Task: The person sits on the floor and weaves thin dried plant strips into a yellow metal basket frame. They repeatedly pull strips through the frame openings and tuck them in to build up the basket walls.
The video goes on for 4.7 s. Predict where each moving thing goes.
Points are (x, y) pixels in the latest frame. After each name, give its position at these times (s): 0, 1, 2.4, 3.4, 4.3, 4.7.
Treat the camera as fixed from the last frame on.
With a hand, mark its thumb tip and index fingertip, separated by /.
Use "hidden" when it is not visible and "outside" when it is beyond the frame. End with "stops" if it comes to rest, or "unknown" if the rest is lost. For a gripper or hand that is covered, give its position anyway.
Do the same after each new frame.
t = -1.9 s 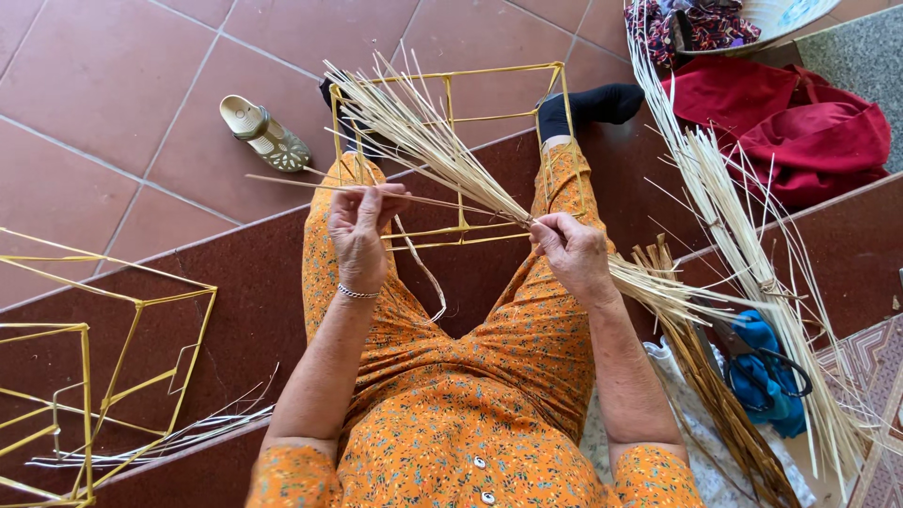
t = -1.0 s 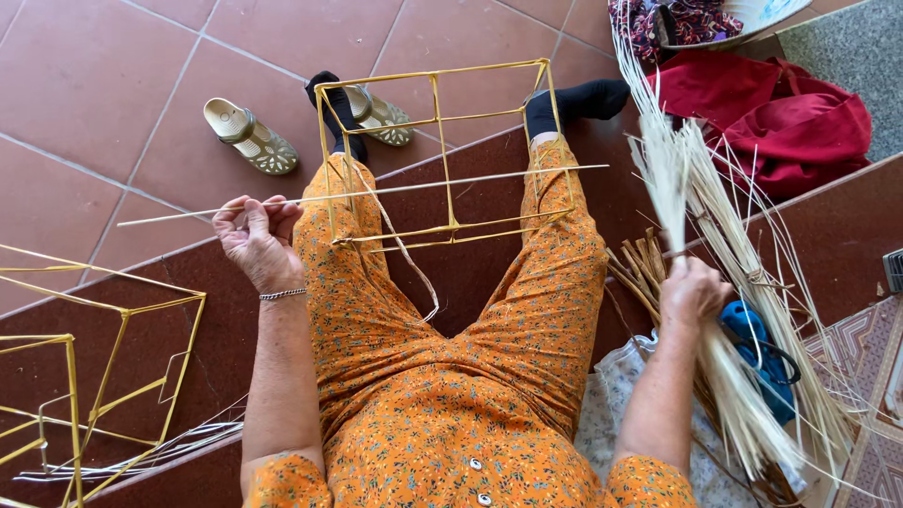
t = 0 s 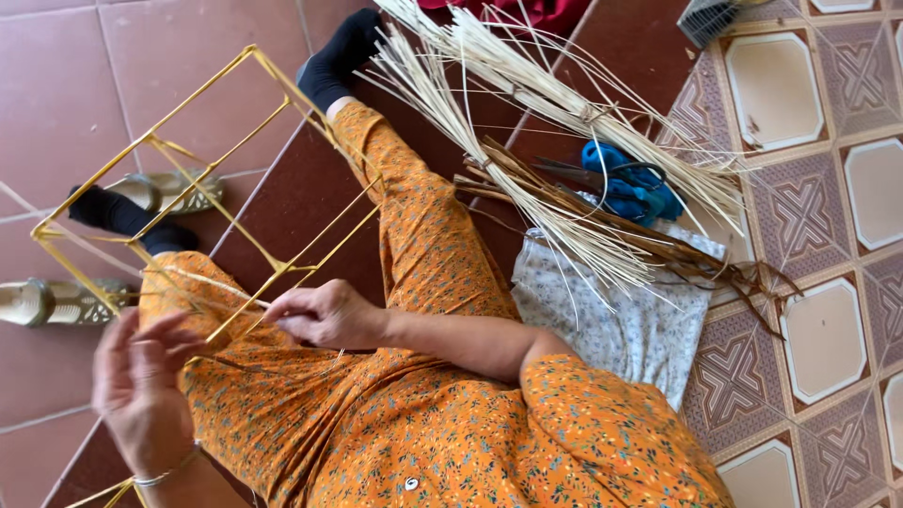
yellow metal basket frame: (219, 205) (219, 205) (230, 172) (237, 176) stops
thin pale reed: (190, 277) (197, 297) (84, 275) (111, 231) (75, 316) (69, 316)
flat brown weaving strip: hidden hidden (166, 309) (166, 233) (149, 212) (150, 208)
left hand: (130, 348)/(133, 325) outside (191, 324)/(182, 325) (223, 331)/(223, 336) (221, 332)/(221, 328) (223, 330)/(219, 327)
right hand: (279, 324)/(266, 317) (273, 371)/(246, 303) (122, 269)/(146, 301) (259, 344)/(253, 341) (231, 371)/(223, 336) (228, 352)/(223, 344)

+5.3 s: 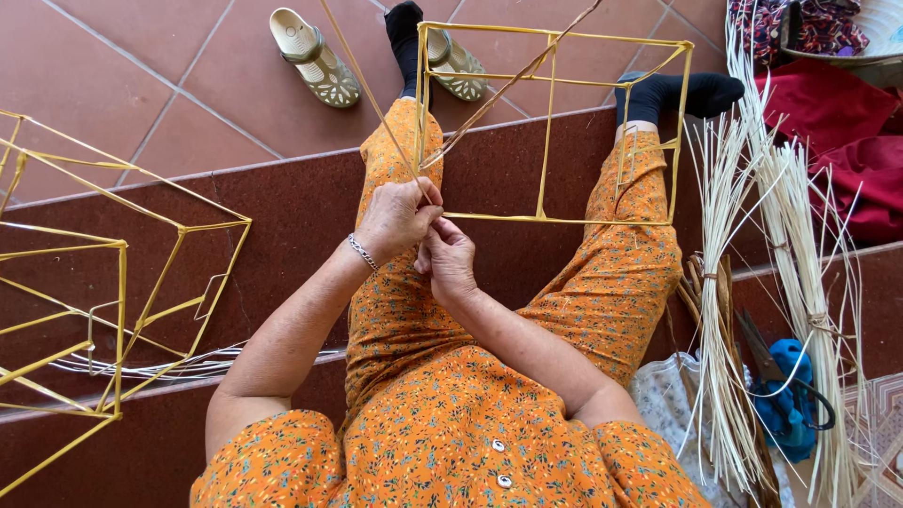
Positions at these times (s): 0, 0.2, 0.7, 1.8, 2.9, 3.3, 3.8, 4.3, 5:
thin pale reed: (372, 99) (349, 99) (381, 95) (373, 99) (322, 113) (323, 113) (412, 115) (408, 126) (410, 133)
flat brown weaving strip: (505, 87) (505, 84) (450, 245) (484, 287) (552, 137) (467, 127) (504, 174) (490, 221) (504, 111)
left hand: (438, 209)/(435, 204) (437, 204)/(433, 201) (426, 221)/(440, 195) (437, 208)/(438, 201) (442, 213)/(445, 209) (441, 221)/(445, 214) (422, 224)/(440, 213) (434, 216)/(434, 189) (443, 221)/(445, 217)
right hand: (427, 222)/(417, 222) (432, 223)/(422, 225) (418, 281)/(419, 287) (488, 278)/(487, 280) (588, 88)/(578, 84) (496, 75)/(484, 71) (451, 248)/(448, 235) (457, 236)/(435, 236) (513, 101)/(512, 149)

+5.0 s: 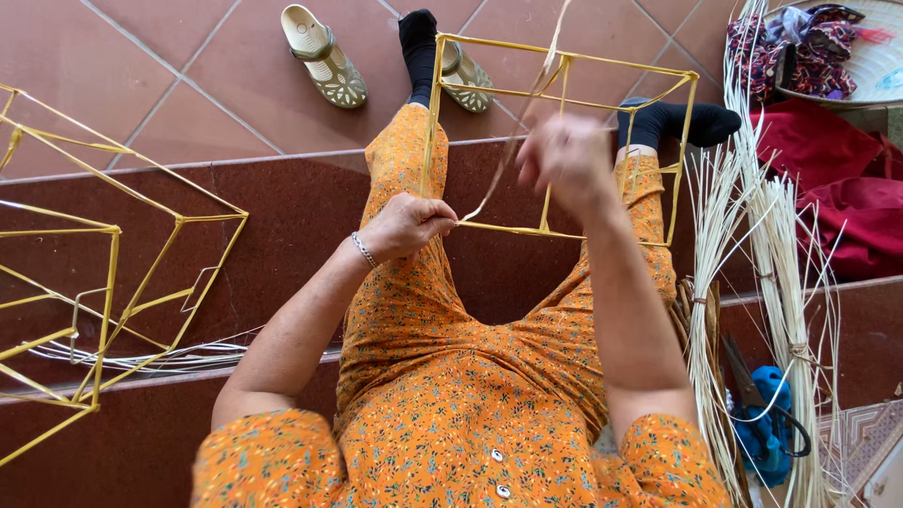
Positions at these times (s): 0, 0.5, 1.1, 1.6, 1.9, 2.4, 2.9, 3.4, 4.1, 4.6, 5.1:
yellow metal basket frame: (557, 138) (558, 138) (560, 132) (553, 135) (551, 137) (563, 128) (560, 129) (548, 135) (566, 142) (585, 142) (585, 142)
short tied bundle of pale reeds: (698, 301) (698, 301) (698, 301) (698, 301) (698, 301) (698, 301) (698, 301) (698, 301) (698, 301) (661, 310) (689, 301)
thin pale reed: (426, 134) (389, 101) (368, 100) (415, 119) (425, 97) (383, 94) (388, 85) (371, 93) (406, 115) (403, 104) (403, 104)
flat brown weaving strip: (525, 120) (522, 235) (533, 175) (526, 120) (515, 228) (519, 242) (532, 149) (527, 171) (650, 237) (749, 262) (749, 262)
left hand: (453, 224)/(455, 219) (441, 225)/(454, 193) (451, 225)/(452, 200) (451, 225)/(453, 223) (446, 221)/(445, 222) (414, 188)/(406, 159) (448, 214)/(455, 198) (431, 221)/(437, 221) (432, 216)/(438, 214) (449, 214)/(451, 195) (544, 236)/(550, 232)
right hand: (535, 111)/(529, 157) (447, 263)/(450, 259) (563, 118)/(536, 122) (500, 168)/(498, 201) (454, 258)/(459, 218) (455, 280)/(450, 278) (606, 105)/(572, 131) (487, 217)/(481, 230) (442, 293)/(448, 287) (646, 291)/(654, 296) (669, 290)/(674, 290)

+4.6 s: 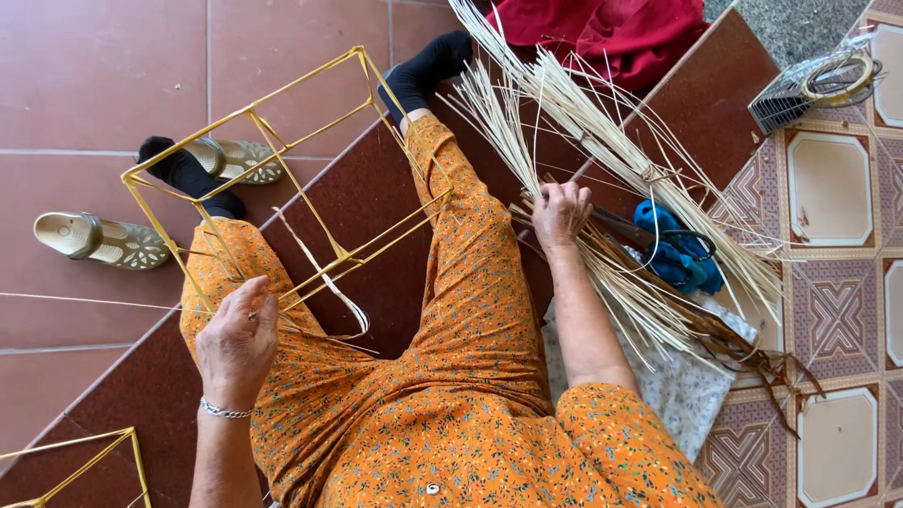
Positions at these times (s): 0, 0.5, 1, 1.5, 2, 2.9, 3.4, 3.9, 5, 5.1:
yellow metal basket frame: (292, 183) (292, 183) (292, 183) (292, 183) (292, 183) (292, 183) (292, 183) (291, 161) (310, 168) (312, 167)
short tied bundle of pale reeds: (547, 206) (545, 195) (511, 244) (544, 221) (533, 208) (458, 212) stops
thin pale reed: hidden hidden (414, 169) (240, 157) (150, 222) outside outside (166, 211) (194, 229) (193, 225)
flat brown weaving strip: (327, 279) (327, 279) (327, 279) (327, 279) (327, 279) (237, 347) (260, 291) (240, 310) (136, 290) (138, 291)
left hand: (275, 297)/(264, 281) (355, 259)/(359, 251) (445, 201)/(444, 203) (258, 157)/(259, 158) outside outside (36, 295)/(47, 284) (248, 250)/(252, 255) (292, 273)/(292, 264) (295, 274)/(294, 266)
right hand: (534, 193)/(543, 191) (535, 188)/(541, 185) (504, 243)/(510, 234) (540, 212)/(544, 211) (524, 179)/(529, 169) (369, 301)/(358, 300) (331, 288)/(325, 282) (349, 286)/(358, 296) (312, 301)/(306, 289) (312, 299)/(307, 290)

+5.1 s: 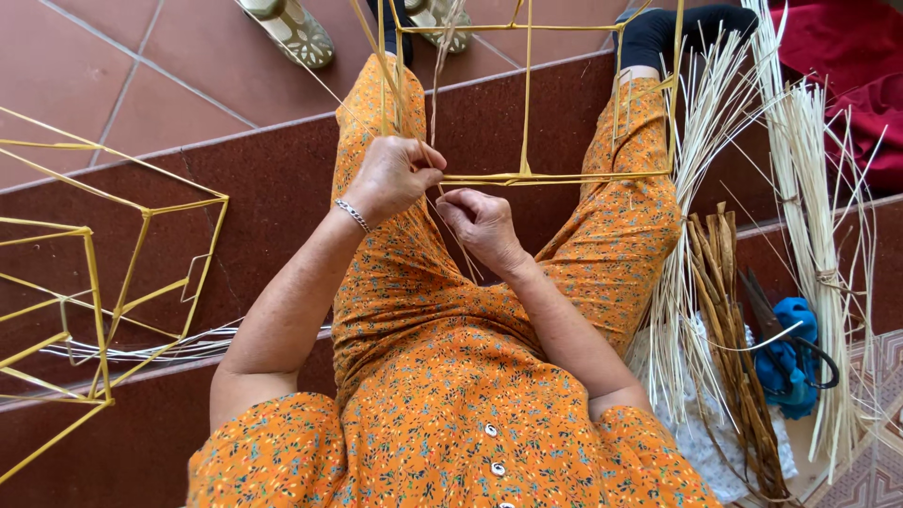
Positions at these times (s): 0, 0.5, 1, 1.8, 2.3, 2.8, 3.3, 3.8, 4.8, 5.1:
yellow metal basket frame: (528, 87) (527, 70) (525, 63) (533, 56) (529, 55) (522, 59) (521, 60) (528, 57) stops
thin pale reed: (388, 73) (371, 52) (340, 61) (416, 42) (412, 51) (413, 49) (388, 40) (386, 42) (387, 42) (369, 39)
flat brown weaving strip: (435, 113) (466, 116) (465, 162) (512, 103) (569, 84) (471, 103) (479, 188) (497, 127) (479, 180) (450, 163)
left hand: (438, 174)/(442, 166) (439, 171)/(439, 167) (430, 155)/(441, 155) (446, 169)/(444, 149) (444, 168)/(446, 156) (443, 175)/(446, 173) (443, 174)/(437, 134) (449, 172)/(439, 150) (442, 172)/(442, 135) (450, 170)/(439, 145)
right hand: (441, 206)/(440, 195) (429, 207)/(450, 196) (452, 201)/(449, 205) (567, 3)/(543, 37) outside/(560, 5) (471, 177)/(472, 185) (462, 231)/(463, 240) (537, 51)/(512, 77) (459, 218)/(457, 213) (475, 138)/(457, 152)

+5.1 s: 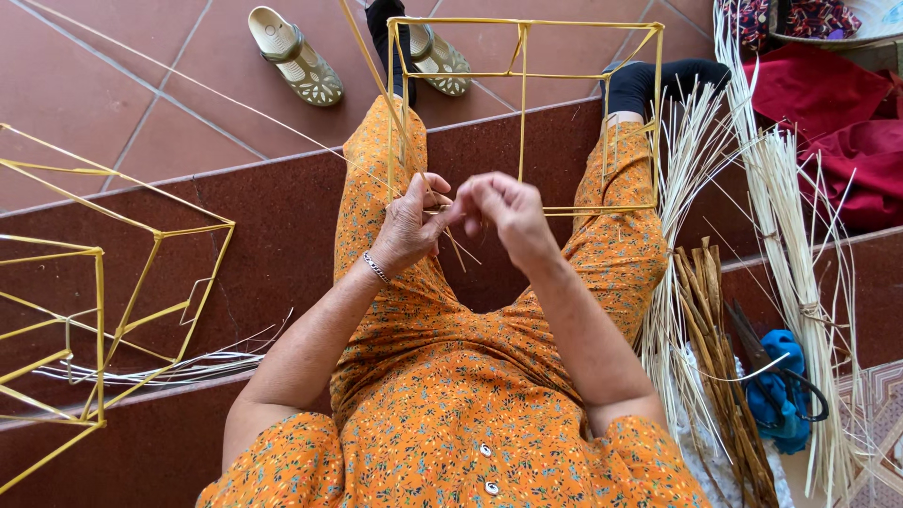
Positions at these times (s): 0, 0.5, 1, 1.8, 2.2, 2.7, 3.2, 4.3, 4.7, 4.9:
short tied bundle of pale reeds: (669, 254) (669, 254) (669, 254) (669, 254) (669, 254) (669, 254) (669, 254) (669, 254) (637, 268) (636, 267)
thin pale reed: (261, 109) (261, 109) (261, 109) (261, 109) (261, 109) (252, 137) (403, 106) (454, 132) stops
thin pale reed: (385, 96) (513, 231) (412, 120) (437, 322) (418, 122) (431, 204) (443, 127) (401, 101) (403, 103) (397, 112)
flat brown weaving strip: (459, 205) (479, 139) (467, 218) (505, 159) (468, 204) (478, 214) (475, 223) (508, 227) stops
left hand: (452, 211)/(443, 189) (456, 211)/(457, 204) (445, 219)/(451, 212) (458, 225)/(459, 212) (448, 209)/(451, 227) (386, 200)/(382, 198) (410, 173)/(408, 171) (451, 200)/(458, 196) stops
right hand: (477, 184)/(460, 195) (514, 61)/(478, 102) (454, 267)/(456, 243) (510, 83)/(479, 105) (470, 232)/(470, 235) (450, 243)/(447, 238) (421, 248)/(418, 251) (507, 254)/(512, 244) (631, 316)/(634, 320) (627, 329)/(632, 332)

